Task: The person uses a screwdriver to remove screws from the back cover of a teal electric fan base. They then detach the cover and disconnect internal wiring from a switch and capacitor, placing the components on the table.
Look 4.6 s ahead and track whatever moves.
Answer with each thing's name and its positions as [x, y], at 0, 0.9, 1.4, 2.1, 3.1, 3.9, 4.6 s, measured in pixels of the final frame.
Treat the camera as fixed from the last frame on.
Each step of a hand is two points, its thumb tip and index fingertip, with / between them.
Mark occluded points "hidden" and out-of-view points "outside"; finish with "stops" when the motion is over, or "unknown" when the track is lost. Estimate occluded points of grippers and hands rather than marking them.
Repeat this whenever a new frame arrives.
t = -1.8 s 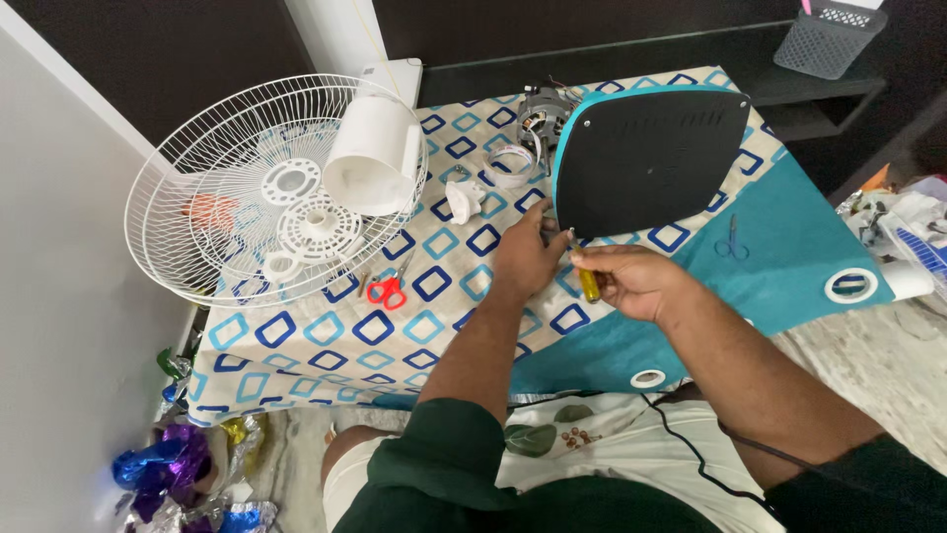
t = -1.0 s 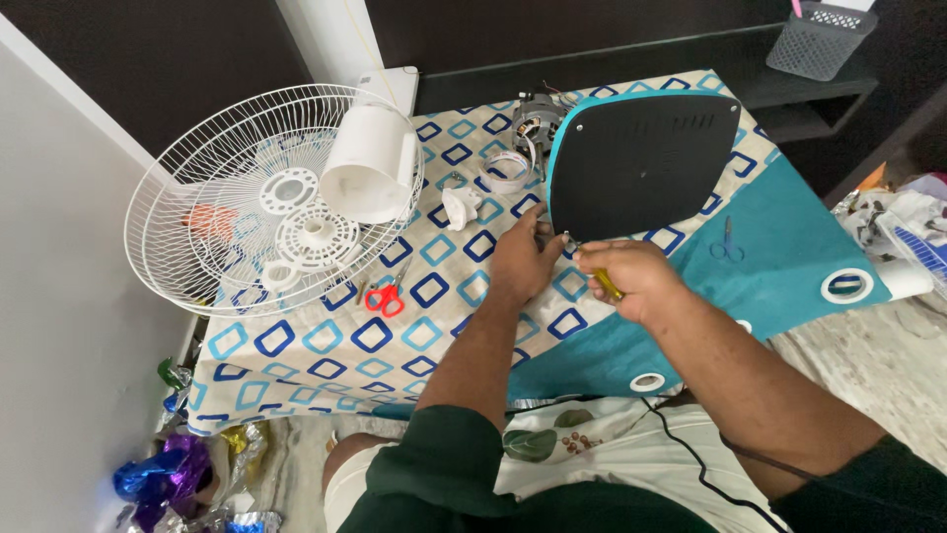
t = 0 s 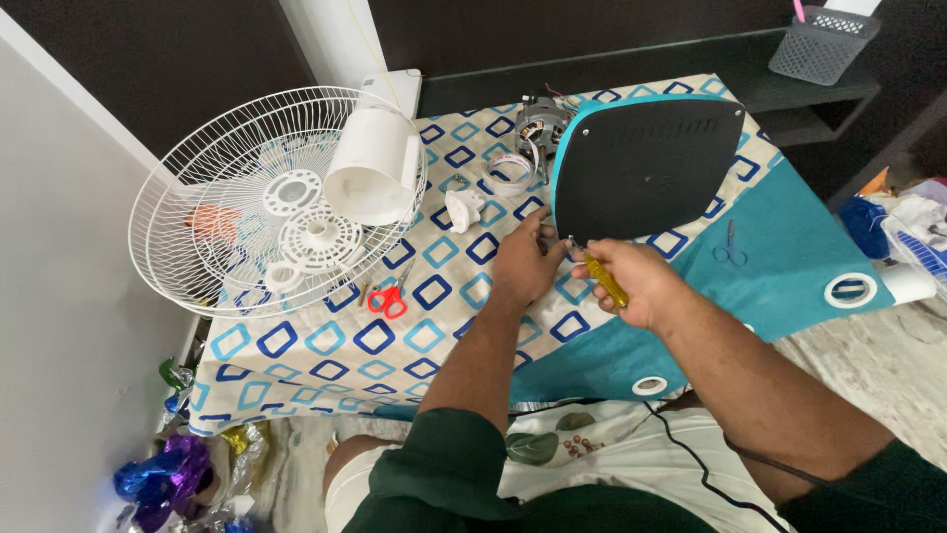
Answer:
yellow-handled screwdriver: [598, 272] [705, 226] [700, 226] [705, 225] [704, 226] [701, 225] [689, 222]
left hand: [567, 247]/[547, 208] [570, 243]/[534, 198] [559, 245]/[562, 235] [568, 238]/[554, 232] [563, 235]/[551, 255] [467, 253]/[444, 222] [587, 181]/[536, 116]
right hand: [590, 248]/[578, 257] [670, 209]/[723, 191] [663, 215]/[695, 194] [666, 218]/[702, 197] [667, 218]/[702, 200] [668, 223]/[709, 206] [679, 230]/[693, 207]

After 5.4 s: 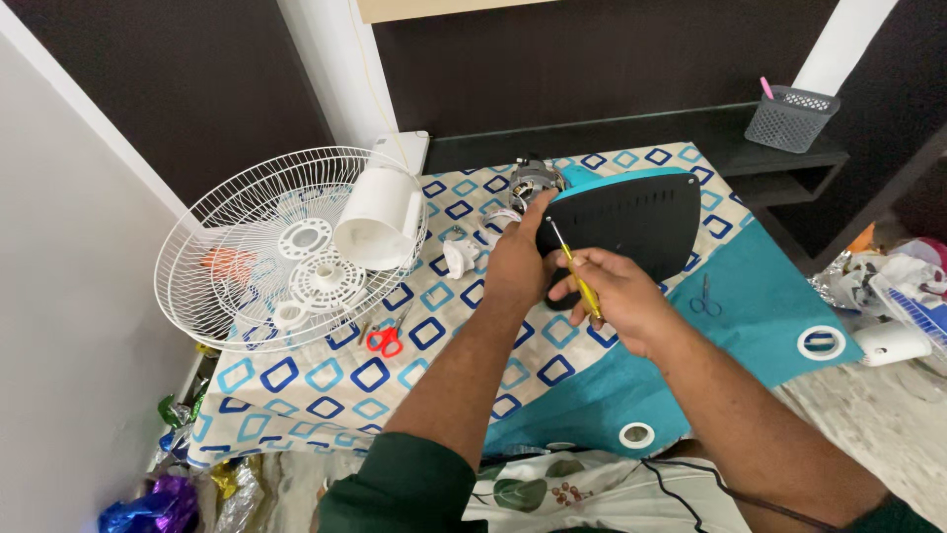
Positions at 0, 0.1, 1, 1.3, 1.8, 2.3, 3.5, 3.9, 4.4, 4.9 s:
yellow-handled screwdriver: [576, 269] [567, 272] [554, 271] [553, 270] [554, 269] [576, 244] [581, 240] [599, 242] [595, 246] [593, 246]
left hand: [562, 259]/[550, 191] [559, 256]/[550, 193] [543, 248]/[539, 190] [542, 253]/[537, 194] [546, 258]/[536, 194] [556, 261]/[543, 191] [559, 262]/[543, 192] [563, 257]/[549, 191] [555, 228]/[563, 208] [562, 221]/[552, 217]
right hand: [581, 260]/[560, 269] [565, 259]/[548, 269] [560, 257]/[542, 268] [556, 255]/[539, 265] [559, 256]/[541, 266] [572, 259]/[578, 244] [578, 249]/[592, 229] [595, 238]/[591, 180] [595, 253]/[596, 180] [594, 254]/[595, 181]

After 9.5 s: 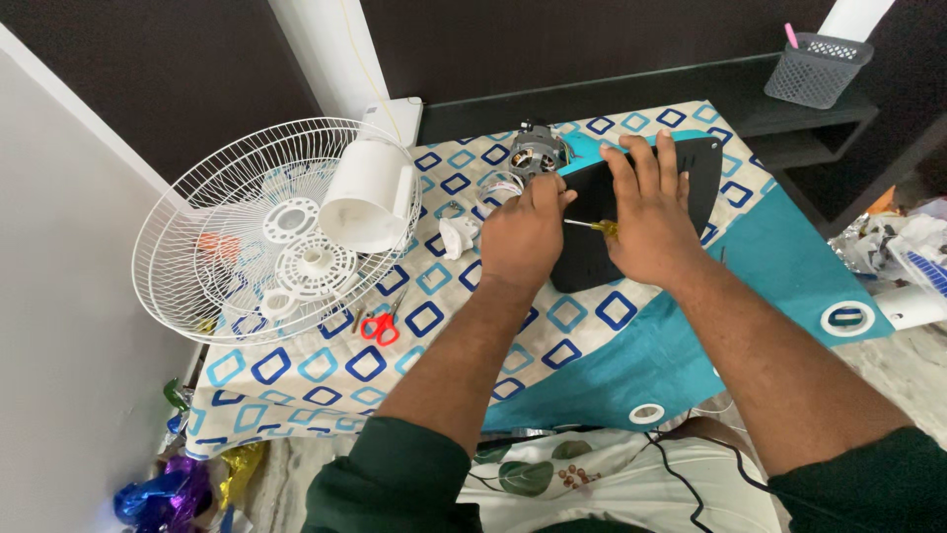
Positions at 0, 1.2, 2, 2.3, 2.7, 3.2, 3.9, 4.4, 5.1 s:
teal fan base with black cover: [633, 206] [619, 213] [628, 213] [633, 213] [626, 206] [635, 195] [656, 210] [689, 209] [672, 208]
yellow-handled screwdriver: [602, 225] [618, 236] [735, 250] [729, 248] [734, 231] [725, 242] hidden hidden [735, 298]
left hand: [572, 192]/[554, 192] [418, 309]/[412, 299] [562, 285]/[517, 235] [566, 265]/[519, 208] [574, 271]/[531, 233] [553, 218]/[538, 204] [595, 276]/[569, 244] [595, 219]/[582, 184] [578, 226]/[566, 209]
right hand: [610, 236]/[604, 150] [611, 239]/[619, 154] [709, 264]/[700, 244] [695, 248]/[694, 243] [702, 235]/[705, 221] [694, 244]/[693, 244] [688, 252]/[687, 250] [706, 248]/[711, 238] [742, 238]/[721, 239]

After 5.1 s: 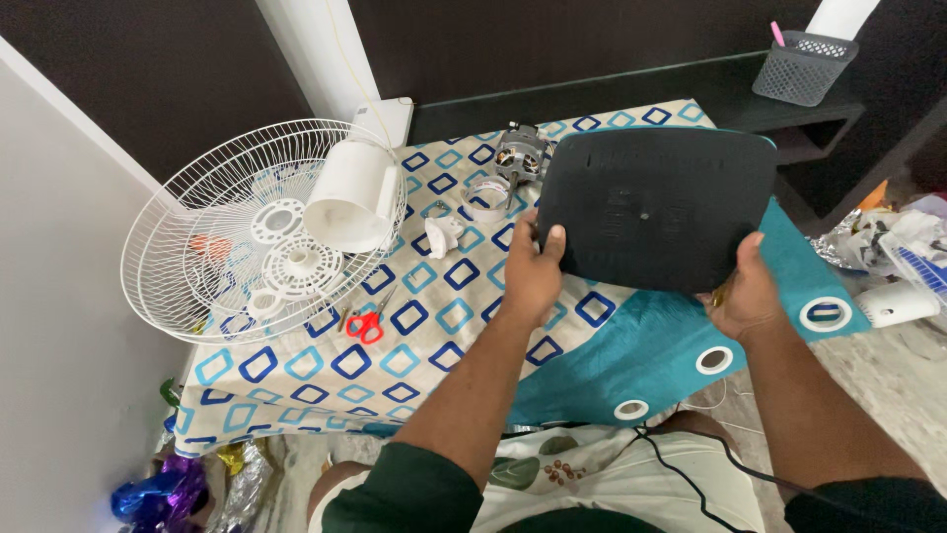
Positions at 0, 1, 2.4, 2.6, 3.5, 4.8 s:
teal fan base with black cover: [654, 209] [607, 218] [603, 234] [594, 231] [572, 234] [592, 224]
yellow-handled screwdriver: [718, 298] [700, 258] [528, 224] [510, 211] [567, 293] [483, 288]
left hand: [560, 226]/[550, 210] [540, 232]/[517, 194] [532, 247]/[531, 237] [503, 226]/[502, 221] [571, 299]/[589, 309] [486, 295]/[476, 295]
right hand: [724, 238]/[704, 239] [659, 280]/[673, 253] [570, 245]/[602, 120] [579, 268]/[580, 137] [577, 245]/[592, 156] [583, 255]/[593, 151]

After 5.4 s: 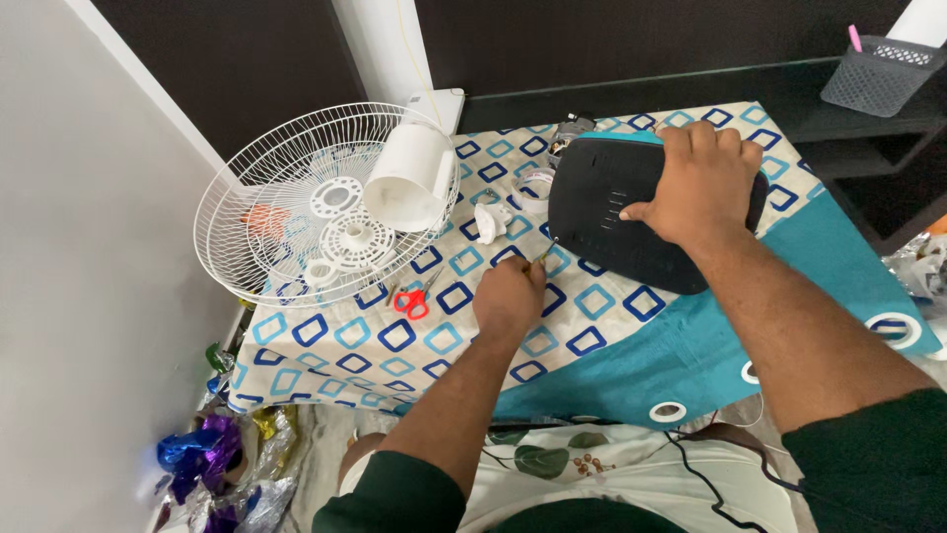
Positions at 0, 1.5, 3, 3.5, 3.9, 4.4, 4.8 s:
yellow-handled screwdriver: [536, 264] [548, 263] [552, 266] [551, 267] [550, 271] stops
left hand: [540, 263]/[531, 278] [550, 257]/[555, 283] [550, 261]/[558, 281] [554, 267]/[554, 280] [562, 270]/[553, 278] [570, 275]/[555, 279] [550, 262]/[558, 265]
right hand: [627, 218]/[673, 129] [621, 197]/[680, 131] stops

